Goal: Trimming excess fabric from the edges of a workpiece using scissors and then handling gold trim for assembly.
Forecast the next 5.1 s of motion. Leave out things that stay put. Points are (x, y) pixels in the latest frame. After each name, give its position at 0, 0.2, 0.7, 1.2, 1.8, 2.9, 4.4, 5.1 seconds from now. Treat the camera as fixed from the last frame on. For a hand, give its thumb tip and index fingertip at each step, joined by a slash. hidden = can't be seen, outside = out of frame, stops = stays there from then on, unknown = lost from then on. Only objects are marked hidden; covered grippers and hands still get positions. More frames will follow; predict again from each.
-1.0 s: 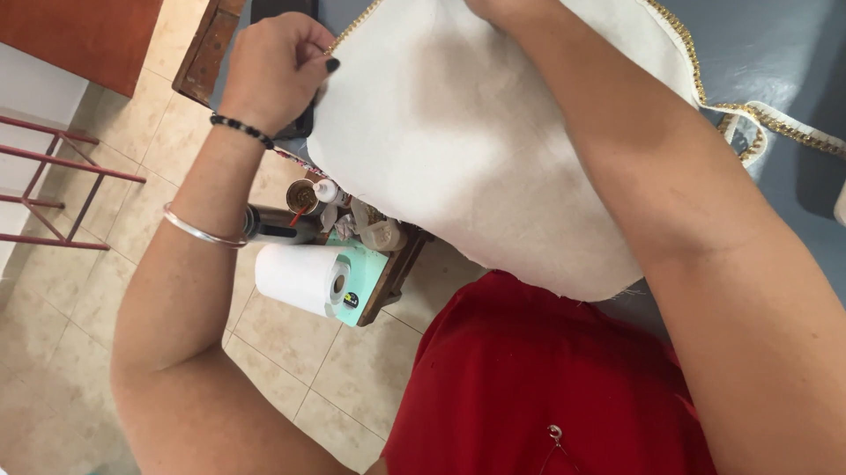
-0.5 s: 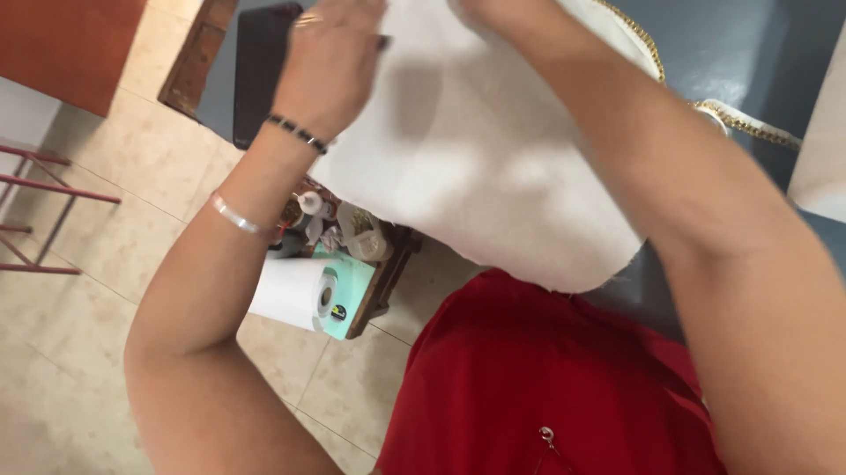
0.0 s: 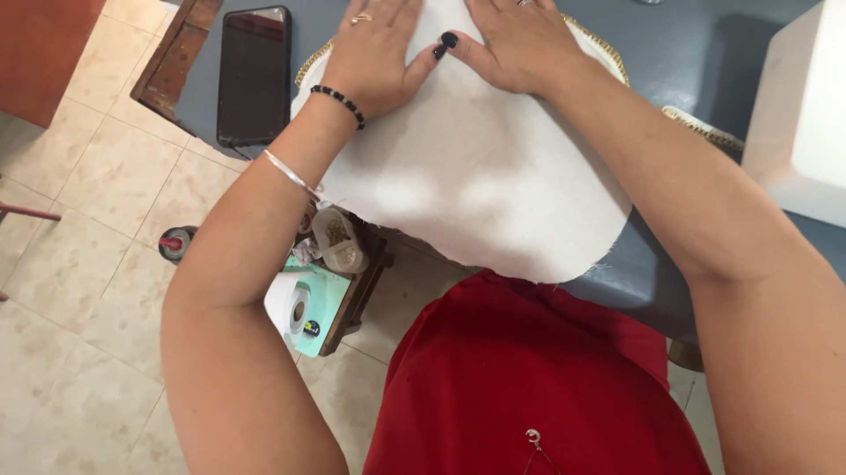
white rounded fabric panel: (463, 139) (466, 135) (505, 58) stops
gold trim strip: (681, 119) (681, 119) (681, 119) (681, 119) (681, 119) (681, 119) (681, 119) (681, 69)
left hand: (441, 45)/outside (448, 49)/outside (423, 56)/outside (560, 84)/(563, 18) (510, 34)/outside (529, 41)/outside (623, 111)/(658, 93) (649, 111)/(646, 110)

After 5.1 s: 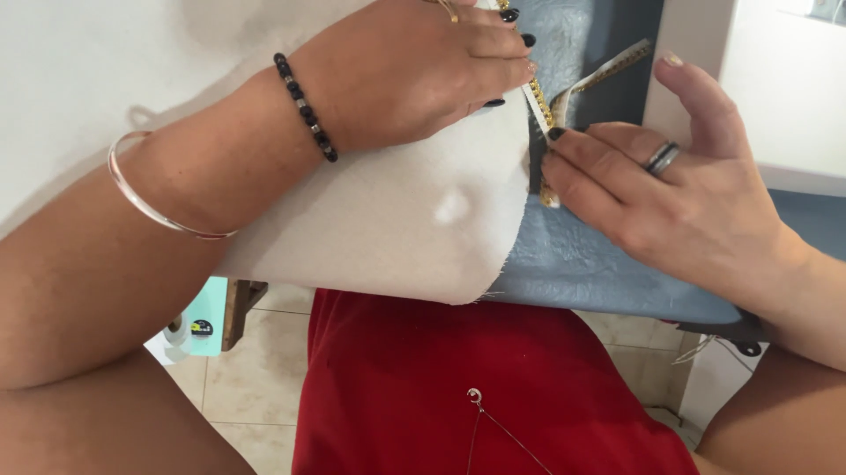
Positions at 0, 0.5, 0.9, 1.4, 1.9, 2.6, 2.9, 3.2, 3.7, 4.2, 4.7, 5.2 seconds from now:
gold trim strip: (542, 112) (547, 145) (535, 156) (528, 181) (521, 213) (528, 227) (529, 233) (530, 245) (528, 239) (531, 247) (540, 256) (536, 252)
left hand: (510, 88)/(506, 82) (506, 77)/(496, 85) (499, 107)/(508, 88) (496, 161)/(516, 127) (513, 202)/(530, 169) (517, 171)/(513, 182) (518, 168)/(490, 185) (506, 215)/(478, 202) (481, 278)/(507, 205) (480, 272)/(496, 204) (499, 219)/(467, 216) (504, 226)/(470, 221)
right hand: (567, 153)/(559, 155) (597, 284)/(571, 289) (588, 285)/(551, 294) (543, 316)/(540, 301) (538, 326)/(551, 310) (523, 339)/(524, 326) (511, 332)/(507, 323) (500, 325)/(492, 319) (564, 278)/(541, 269) (559, 249)/(532, 253) (527, 262)/(522, 265) (513, 297)/(498, 304)

